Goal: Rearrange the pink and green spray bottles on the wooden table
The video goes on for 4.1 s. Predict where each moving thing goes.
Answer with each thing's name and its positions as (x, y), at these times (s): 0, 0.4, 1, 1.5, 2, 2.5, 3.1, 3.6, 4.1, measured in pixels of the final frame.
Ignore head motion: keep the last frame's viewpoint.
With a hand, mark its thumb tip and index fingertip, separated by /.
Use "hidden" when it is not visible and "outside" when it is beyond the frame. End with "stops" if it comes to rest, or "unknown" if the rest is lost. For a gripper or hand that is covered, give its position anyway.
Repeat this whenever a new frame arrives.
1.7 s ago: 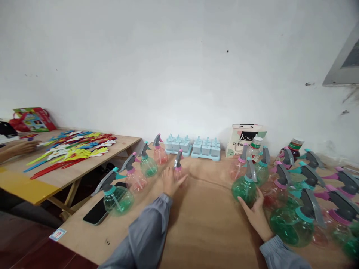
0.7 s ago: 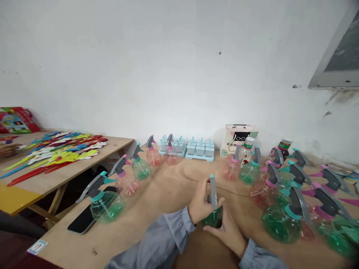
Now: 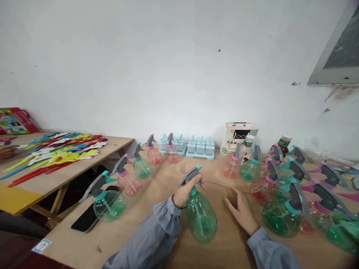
green spray bottle with teal collar: (199, 211) (198, 213) (194, 202) (160, 174) (162, 165) stops
pink spray bottle: (232, 165) (232, 165) (232, 165) (232, 165) (232, 165) (232, 165) (211, 175) (195, 203) (196, 212)
left hand: (202, 174)/(203, 185) (204, 178)/(207, 183) (198, 173)/(199, 184) (168, 158)/(165, 157) (162, 152)/(146, 150) (244, 160)/(226, 140) (218, 163)/(219, 156) (199, 173)/(200, 172) (203, 180)/(205, 181)
right hand: (227, 199)/(232, 189) (227, 200)/(231, 191) (227, 200)/(229, 192) (225, 202)/(228, 194) stops

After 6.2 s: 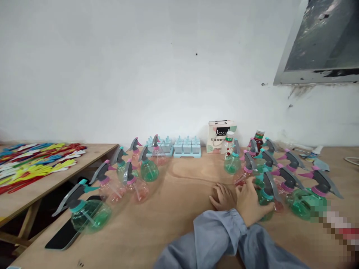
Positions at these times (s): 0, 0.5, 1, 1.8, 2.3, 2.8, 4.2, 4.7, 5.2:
green spray bottle with teal collar: (265, 200) (228, 211) (181, 225) (177, 249) (171, 261) (118, 220) stops
pink spray bottle: (243, 176) (243, 176) (243, 176) (239, 188) (225, 205) (222, 207) (191, 255) (189, 261) (186, 252)
green spray bottle with teal collar: (233, 161) (233, 161) (233, 161) (233, 161) (233, 161) (233, 161) (231, 162) (226, 194) (223, 197)

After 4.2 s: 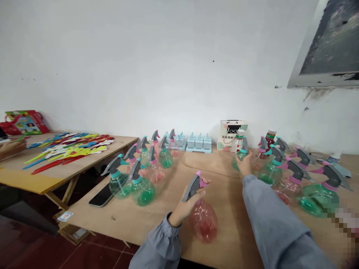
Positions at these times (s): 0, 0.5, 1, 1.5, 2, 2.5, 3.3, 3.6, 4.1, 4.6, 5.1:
pink spray bottle: (202, 214) (201, 215) (198, 212) (195, 202) (192, 195) (185, 151) (188, 147) stops
green spray bottle with teal collar: (241, 158) (234, 183) (231, 185) (231, 185) (231, 186) (227, 188) (221, 193) (212, 194) (207, 196) (206, 198) (204, 195)
pink spray bottle: (288, 188) (288, 188) (288, 188) (288, 188) (288, 188) (288, 188) (288, 188) (288, 188) (286, 186) (234, 182) (234, 184)
left hand: (205, 190)/(207, 183) (200, 179)/(201, 184) (198, 178)/(197, 178) (193, 174)/(195, 181) (195, 191)/(194, 184) (191, 150)/(184, 147) (230, 190)/(221, 166) (217, 180)/(213, 167) (206, 173)/(208, 166) (199, 171)/(201, 173) (193, 169)/(196, 172)
right hand: (234, 153)/(245, 151) (230, 183)/(236, 175) (229, 186)/(234, 177) (228, 186)/(233, 177) (228, 186)/(232, 177) (224, 190)/(230, 179) (213, 204)/(221, 184) (261, 185)/(281, 177) (276, 180)/(299, 179) (230, 179)/(237, 173) (230, 179)/(235, 173)

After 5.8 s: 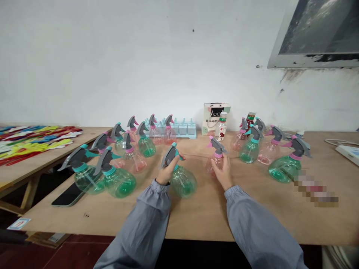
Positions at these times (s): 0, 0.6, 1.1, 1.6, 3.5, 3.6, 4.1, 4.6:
green spray bottle with teal collar: (181, 177) (173, 170) (163, 142) stops
pink spray bottle: (217, 163) (218, 163) (218, 163) (215, 164) (183, 174) (182, 176) (179, 176) (176, 174)
left hand: (179, 154)/(181, 156) (180, 162)/(173, 154) (173, 141)/(163, 137) (189, 150)/(179, 140) (186, 160)/(187, 152) (186, 158)/(185, 155) (185, 159)/(186, 160) (180, 156)/(181, 160)
right hand: (213, 160)/(217, 154) (216, 162)/(220, 153) (215, 164)/(222, 154) (214, 167)/(219, 158) unknown

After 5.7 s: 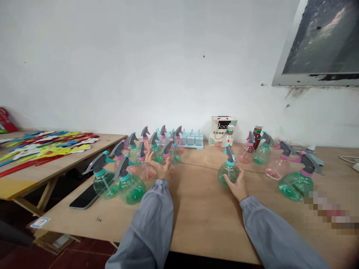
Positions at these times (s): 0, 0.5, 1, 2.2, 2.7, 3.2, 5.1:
green spray bottle with teal collar: (229, 171) (203, 188) (194, 185) (183, 187) (183, 187) (169, 185) (160, 178)
pink spray bottle: (247, 152) (247, 152) (247, 150) (230, 177) (229, 177) (229, 177) (199, 190)
left hand: (169, 154)/(155, 149) (210, 177)/(201, 159) (200, 172)/(198, 161) (187, 165)/(187, 166) (185, 163)/(185, 167) (175, 164)/(175, 167) (202, 176)/(206, 161)
right hand: (225, 174)/(235, 165) (203, 194)/(211, 175) (245, 142)/(253, 141) (227, 172)/(230, 169) (227, 172)/(229, 169) (227, 172)/(230, 170) (305, 167)/(336, 171)

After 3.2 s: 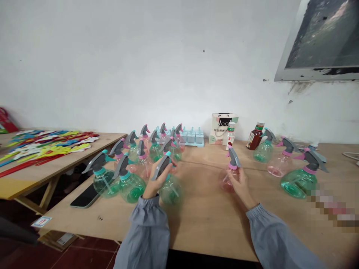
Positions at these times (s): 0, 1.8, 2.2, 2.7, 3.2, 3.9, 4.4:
green spray bottle with teal collar: (169, 184) (160, 177) stops
pink spray bottle: (231, 176) (201, 189) (199, 186) (198, 188) (197, 189) (193, 187) (196, 179)
green spray bottle with pink collar: (301, 180) (301, 180) (253, 175) (246, 177) stops
left hand: (175, 163)/(175, 166) (203, 174)/(207, 160) (202, 171)/(203, 162) (199, 164)/(199, 171) (197, 163)/(199, 169) (199, 165)/(199, 169) (202, 187)/(193, 170)
right hand: (228, 170)/(231, 168) (308, 165)/(340, 168) (253, 166)/(255, 165) (243, 168)/(246, 167) stops

